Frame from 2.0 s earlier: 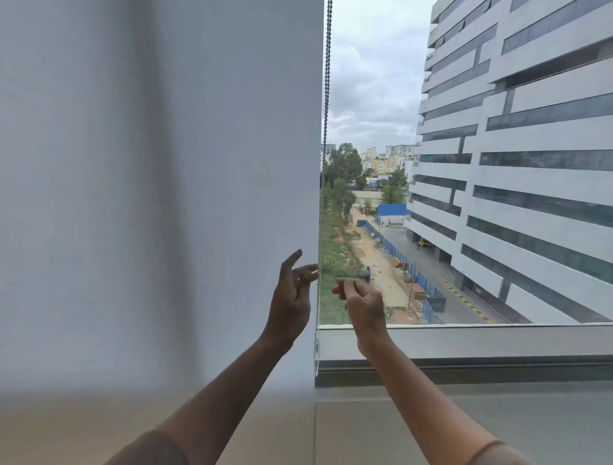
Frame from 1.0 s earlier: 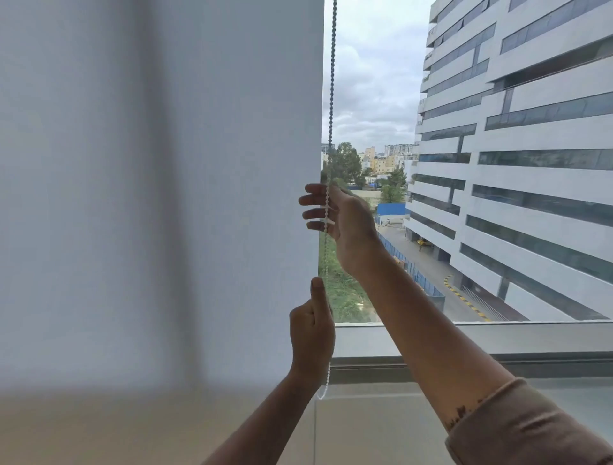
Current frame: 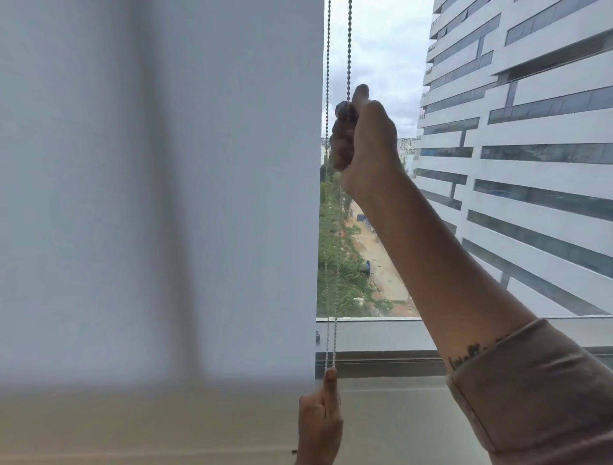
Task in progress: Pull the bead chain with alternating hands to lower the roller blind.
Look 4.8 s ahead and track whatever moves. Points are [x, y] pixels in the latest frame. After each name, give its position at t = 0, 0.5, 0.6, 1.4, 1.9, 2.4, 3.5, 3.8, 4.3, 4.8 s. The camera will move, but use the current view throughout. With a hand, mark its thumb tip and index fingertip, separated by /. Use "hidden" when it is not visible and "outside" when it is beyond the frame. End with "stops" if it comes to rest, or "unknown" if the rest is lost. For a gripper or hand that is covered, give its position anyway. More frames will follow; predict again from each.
white bead chain: [337, 206] [335, 201] [334, 201] [328, 202] [331, 192] [334, 195] [338, 195] [340, 189] [332, 193] [330, 197]
white roller blind: [160, 227] [167, 224] [166, 221] [170, 212] [168, 203] [164, 191] [167, 175] [170, 170] [169, 160] [170, 148]
left hand: [332, 371]/[326, 413] [308, 342]/[333, 355] [298, 312]/[323, 320] [305, 93]/[347, 132] [315, 172]/[332, 220] [323, 249]/[345, 291] [328, 341]/[325, 382] [311, 312]/[338, 343] [288, 163]/[330, 184] [310, 97]/[318, 153]
right hand: [356, 99]/[340, 118] [341, 163]/[350, 179] [338, 181]/[347, 197] [327, 279]/[337, 297] [322, 317]/[334, 338] [343, 220]/[326, 228] [345, 166]/[354, 184] [337, 202]/[351, 223] [327, 263]/[340, 282] [323, 320]/[336, 346]

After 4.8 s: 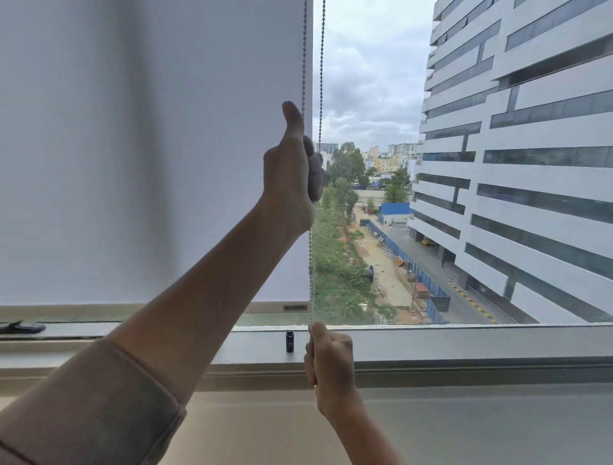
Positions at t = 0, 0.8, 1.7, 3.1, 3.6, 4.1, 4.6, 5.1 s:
white bead chain: [314, 206] [316, 203] [323, 198] [313, 196] [308, 191] [316, 196] [320, 204] [322, 191]
white roller blind: [156, 158] [152, 135] [154, 110] [149, 63] [137, 44] [134, 22] [131, 2] outside
left hand: [292, 107]/[299, 163] [317, 253]/[331, 299] [321, 340]/[306, 383] [297, 117]/[317, 174] [307, 202]/[310, 251] [320, 283]/[315, 333] [318, 334]/[305, 378] [300, 330]/[325, 372]
right hand: [312, 331]/[323, 358] [326, 231]/[317, 238] [322, 164]/[327, 173] [310, 324]/[320, 349] [314, 310]/[307, 319] [321, 170]/[306, 180] [324, 129]/[323, 143] [324, 173]/[332, 197]

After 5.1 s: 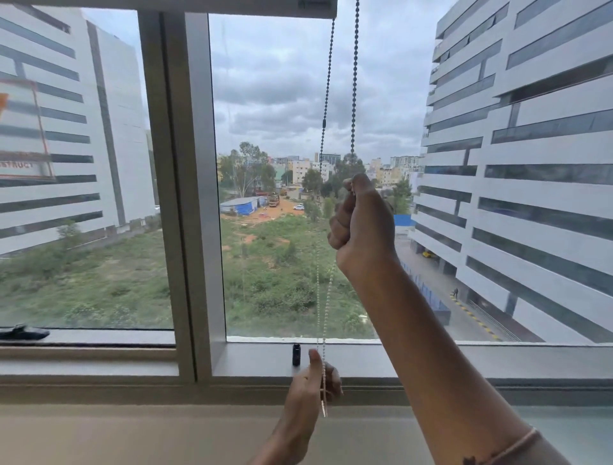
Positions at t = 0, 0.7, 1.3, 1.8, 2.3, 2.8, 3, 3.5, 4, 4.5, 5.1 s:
white bead chain: [345, 206] [332, 210] [337, 209] [331, 205] [335, 209] [341, 208] [341, 208] [339, 209] [330, 210] [328, 206] [330, 199]
left hand: [314, 345]/[339, 389] [308, 143]/[347, 169] [328, 154]/[337, 207] [332, 240]/[346, 286] [336, 298]/[327, 350] [335, 345]/[319, 393] [334, 359]/[327, 404] [295, 259]/[320, 273] [317, 133]/[358, 160] [322, 168]/[329, 217] [319, 169]/[322, 219]
right hand: [346, 188]/[357, 213] [325, 285]/[334, 308] [320, 322]/[333, 345] [338, 269]/[323, 279] [340, 163]/[318, 172] [346, 168]/[352, 186] [342, 190]/[349, 213] [331, 251]/[338, 276] [321, 313]/[332, 334] [312, 340]/[320, 364] [329, 268]/[324, 284]

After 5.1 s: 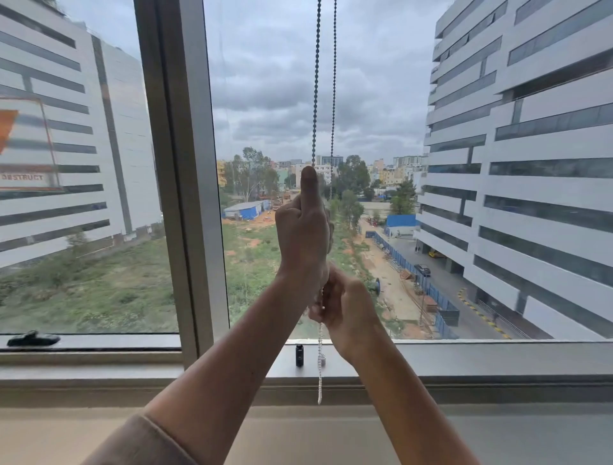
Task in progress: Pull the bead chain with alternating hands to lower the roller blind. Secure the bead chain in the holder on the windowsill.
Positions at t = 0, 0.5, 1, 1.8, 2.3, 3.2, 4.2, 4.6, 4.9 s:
white bead chain: [324, 201] [324, 214] [330, 223] [329, 230] [330, 240] [355, 248] [322, 265] [333, 268] [353, 267]
black chain holder body: [299, 355] [299, 355] [299, 355] [299, 355] [299, 355] [300, 352] [309, 367] [307, 363] [311, 362]
left hand: [311, 173]/[315, 221] [323, 177]/[333, 227] [331, 245]/[343, 270] [309, 325]/[313, 326] [298, 360]/[291, 348] [303, 364]/[302, 348] [314, 377]/[303, 352] [314, 372]/[308, 348] [316, 372]/[312, 351]
right hand: [326, 268]/[320, 284] [331, 270]/[332, 308] [333, 337]/[323, 351] [337, 399]/[333, 399] [330, 387]/[324, 384] [329, 378]/[322, 376] [321, 369]/[314, 354] [318, 365]/[312, 354] [324, 363]/[317, 353]

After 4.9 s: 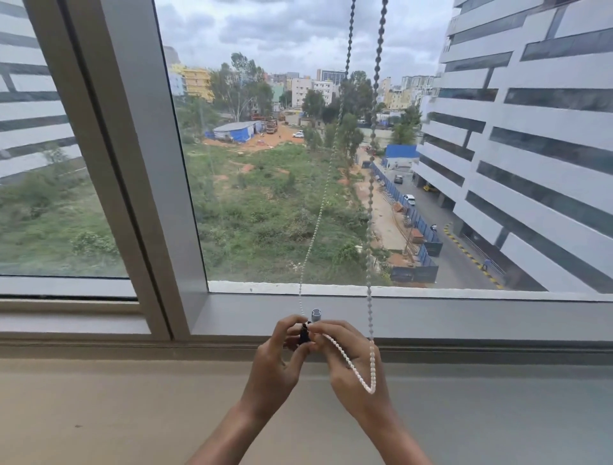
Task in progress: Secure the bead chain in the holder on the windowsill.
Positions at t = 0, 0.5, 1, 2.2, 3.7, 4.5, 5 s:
white bead chain: [370, 211] [384, 209] [372, 208] [383, 205] [395, 207] [401, 209] [407, 214]
black chain holder body: [304, 334] [307, 329] [299, 319] [281, 301] [294, 314] [303, 325] [305, 328]
small silver holder cap: [315, 314] [315, 314] [315, 314] [313, 302] [295, 300] [304, 317] [310, 321]
left hand: [309, 344]/[306, 321] [311, 336]/[309, 317] [304, 330]/[300, 312] [285, 310]/[279, 294] [302, 324]/[284, 292] [312, 334]/[286, 288] [312, 337]/[290, 287]
right hand: [322, 337]/[312, 326] [321, 339]/[317, 321] [333, 337]/[325, 323] [311, 306]/[307, 301] [304, 298]/[294, 288] [309, 309]/[297, 302] [312, 313]/[304, 305]

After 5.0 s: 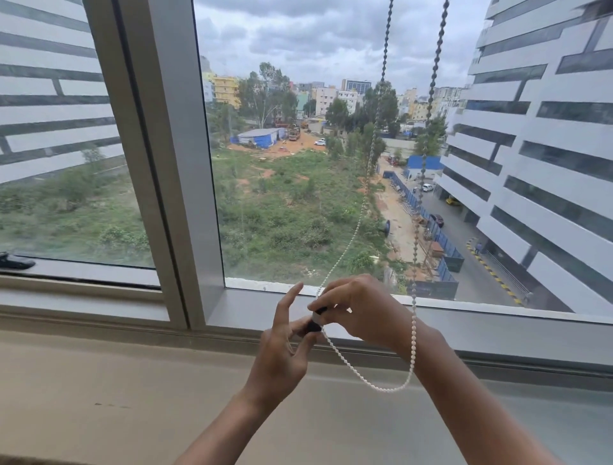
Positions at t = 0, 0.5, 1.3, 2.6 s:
white bead chain: [418, 221] [396, 222] [372, 226] [352, 211]
black chain holder body: [313, 324] [313, 322] [323, 350] [322, 355]
small silver holder cap: [318, 317] [323, 321] [325, 339] [323, 346]
left hand: [320, 334]/[301, 284] [320, 333]/[305, 284] [323, 363]/[329, 345] [326, 362]/[328, 343]
right hand: [320, 309]/[313, 301] [323, 308]/[312, 301] [330, 351]/[322, 341] [328, 358]/[324, 348]

